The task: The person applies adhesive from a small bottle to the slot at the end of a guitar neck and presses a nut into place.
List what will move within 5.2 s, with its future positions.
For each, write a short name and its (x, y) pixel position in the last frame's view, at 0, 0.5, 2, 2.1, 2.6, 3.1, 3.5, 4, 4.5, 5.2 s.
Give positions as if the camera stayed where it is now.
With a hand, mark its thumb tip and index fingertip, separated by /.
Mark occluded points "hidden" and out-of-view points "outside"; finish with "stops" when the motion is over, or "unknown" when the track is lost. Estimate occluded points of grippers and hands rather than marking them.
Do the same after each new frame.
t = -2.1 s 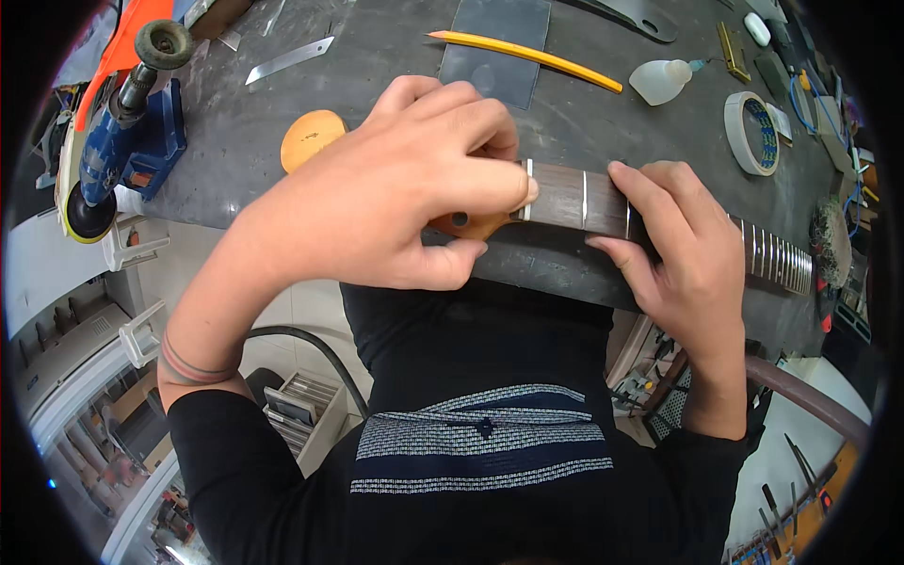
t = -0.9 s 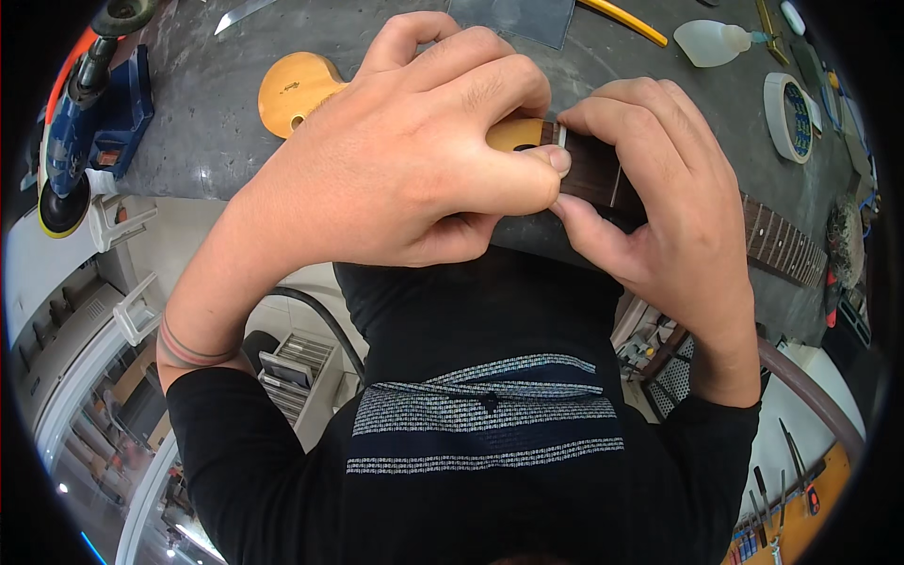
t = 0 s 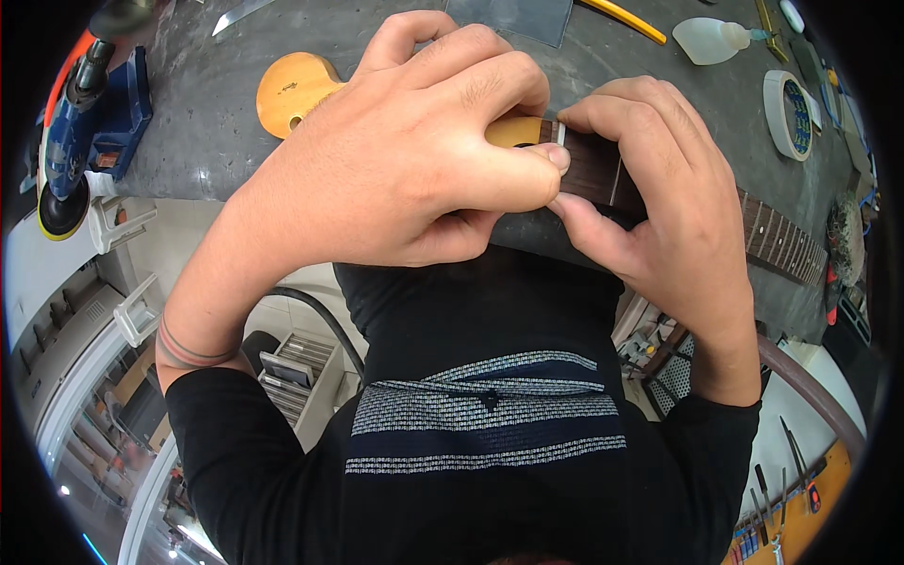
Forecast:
wooden guitar neck: (590, 168) (589, 165) (585, 173) (585, 168) (627, 112) (636, 87) (606, 139) (585, 165) (584, 171) (587, 175)
small plastic glue bottle: (710, 40) (710, 40) (710, 40) (710, 40) (710, 40) (710, 40) (710, 40) (710, 40) (710, 40) (716, 92)
left hand: (478, 199)/(541, 168) (479, 199)/(544, 169) (482, 207)/(531, 172) (477, 208)/(533, 172) (511, 159)/(527, 75) (589, 135)/(583, 65) (476, 190)/(539, 114) (479, 200)/(533, 163) (478, 202)/(523, 175) (509, 217)/(523, 188)
right hand: (580, 195)/(581, 123) (607, 203)/(615, 118) (608, 217)/(632, 130) (608, 219)/(631, 128) (666, 160)/(662, 84) (682, 120)/(668, 77) (637, 191)/(651, 107) (614, 215)/(634, 128) (693, 74)/(728, 45) (712, 130)/(697, 81)

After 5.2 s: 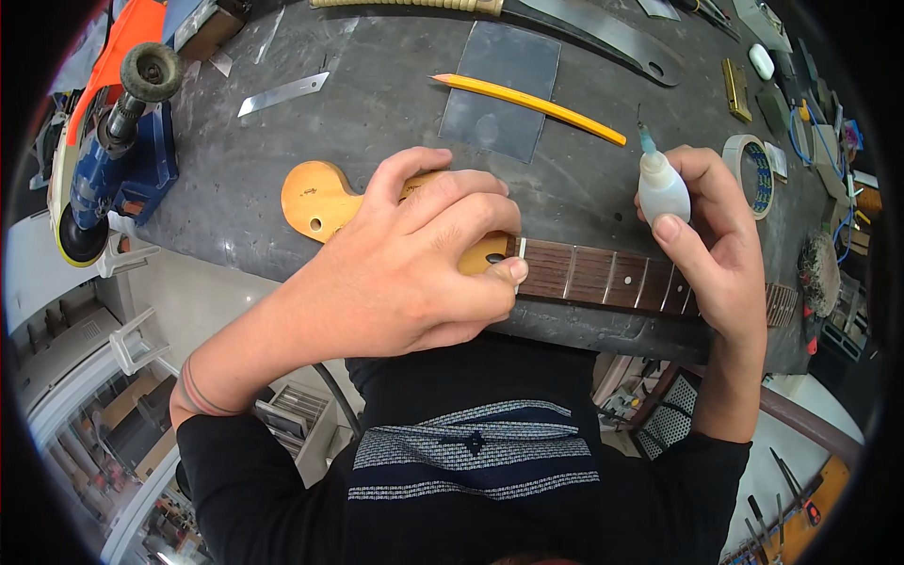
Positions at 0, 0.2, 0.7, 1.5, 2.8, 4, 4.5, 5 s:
wooden guitar neck: (548, 270) (549, 271) (546, 269) (544, 270) (558, 268) (546, 263) (555, 251) (550, 264)
small plastic glue bottle: (661, 188) (654, 193) (656, 210) (650, 226) (707, 197) hidden (682, 192) (641, 248)
left hand: (486, 305)/(495, 285) (489, 299)/(491, 285) (480, 291)/(487, 286) (478, 293)/(492, 285) (494, 284)/(526, 267) (494, 243)/(526, 250) (509, 251)/(524, 251) (491, 271)/(520, 255)
right hand: (655, 223)/(649, 175) (646, 225)/(641, 183) (651, 244)/(649, 199) (662, 254)/(658, 193) (737, 233)/(680, 159) unknown

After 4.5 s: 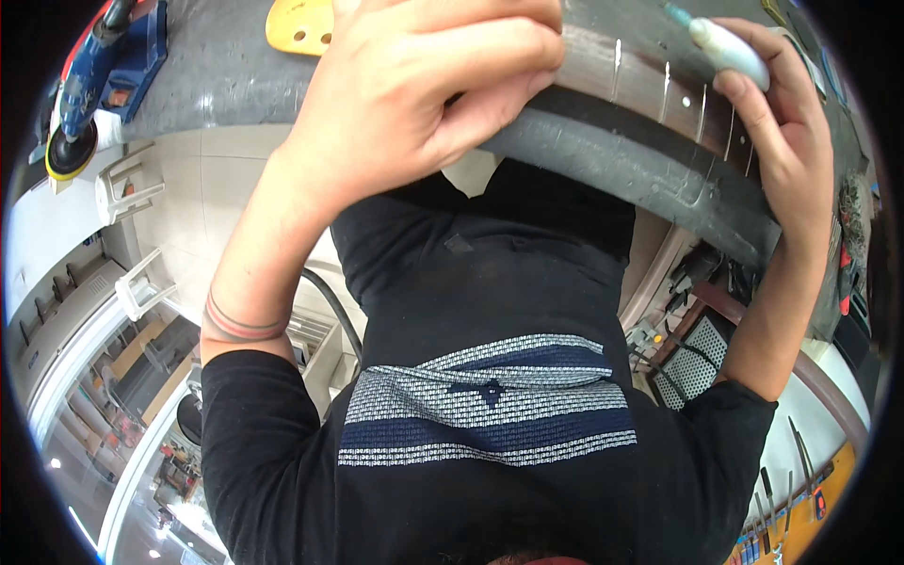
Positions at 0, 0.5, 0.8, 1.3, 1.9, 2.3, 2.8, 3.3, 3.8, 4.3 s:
small plastic glue bottle: (729, 51) (698, 72) (688, 76) (681, 76) (675, 72) (673, 70) (676, 68) (714, 48) (696, 7) (702, 15)
left hand: (532, 67)/(552, 56) (509, 98)/(546, 50) (512, 105)/(550, 35) (511, 105)/(550, 31) (510, 103)/(548, 35) (504, 104)/(547, 35) (504, 105)/(547, 37) (502, 105)/(543, 37) (503, 105)/(534, 46) (509, 106)/(538, 47)
right hand: (727, 76)/(710, 36) (695, 116)/(690, 56) (685, 127)/(678, 53) (685, 129)/(669, 55) (683, 125)/(663, 53) (684, 120)/(666, 53) (682, 117)/(668, 53) (713, 101)/(705, 41) (696, 40)/(698, 9) (704, 65)/(717, 12)

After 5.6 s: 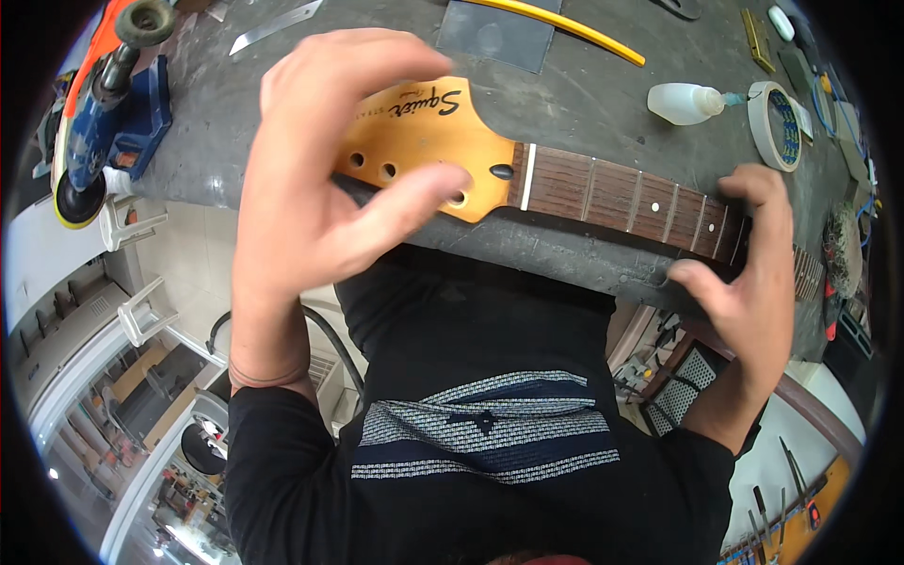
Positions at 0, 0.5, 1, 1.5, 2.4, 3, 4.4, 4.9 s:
wooden guitar neck: (562, 182) (576, 152) (585, 127) (581, 155) (561, 234) (559, 179) (570, 181) (571, 183)
small plastic glue bottle: (685, 103) (685, 103) (685, 103) (685, 103) (685, 103) (685, 103) (448, 233) (458, 274)
left hand: (438, 172)/(432, 72) (448, 205)/(438, 123) (465, 162)/(438, 98) (463, 217)/(448, 123) (462, 234)/(440, 205) (464, 227)/(439, 117) (449, 250)/(395, 199) (468, 271)/(416, 234)
right hand: (679, 253)/(735, 182) (696, 224)/(726, 166) (719, 195)/(729, 152) (706, 229)/(730, 176) (669, 268)/(723, 249) (670, 248)/(718, 187) (589, 240)/(602, 148) unknown

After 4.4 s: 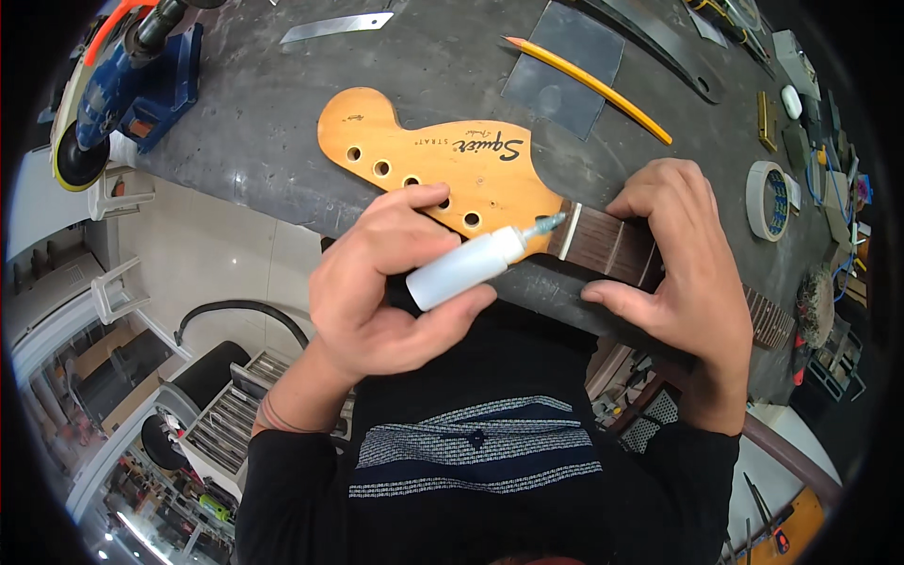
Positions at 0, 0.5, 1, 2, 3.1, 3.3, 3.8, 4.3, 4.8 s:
small plastic glue bottle: (466, 268) (470, 309) (478, 307) (481, 310) (481, 312) (481, 314) (481, 317) (481, 321) (479, 326)
left hand: (481, 290)/(449, 238) (494, 310)/(464, 274) (487, 310)/(467, 272) (491, 309)/(467, 280) (492, 311)/(468, 283) (494, 312)/(469, 285) (491, 316)/(468, 292) (490, 324)/(467, 302) (488, 331)/(463, 315)

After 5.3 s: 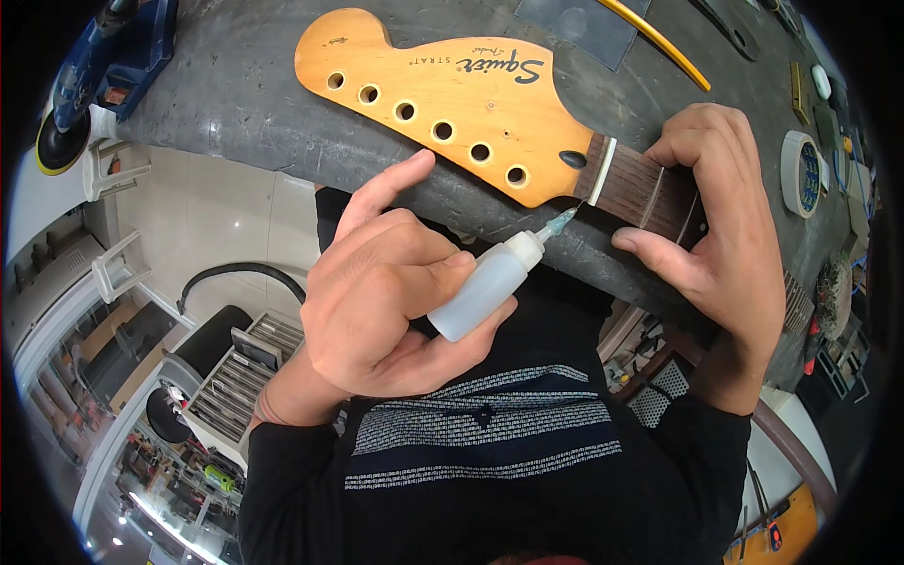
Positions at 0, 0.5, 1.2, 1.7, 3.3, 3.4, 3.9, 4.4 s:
wooden guitar neck: (630, 184) (629, 184) (623, 198) (623, 201) (623, 200) (623, 201) (625, 197) (626, 192)
small plastic glue bottle: (486, 287) (482, 289) (492, 238) (499, 241) hidden hidden (500, 248) (495, 263)
left hand: (494, 296)/(460, 281) (491, 300)/(459, 283) (509, 256)/(468, 222) (508, 264)/(471, 221) unknown
right hand: (622, 242)/(669, 156) (623, 242)/(669, 157) (621, 255)/(664, 166) (619, 260)/(664, 167) (619, 260)/(664, 169) (619, 260)/(664, 169) (621, 257)/(666, 165) (623, 250)/(665, 161)

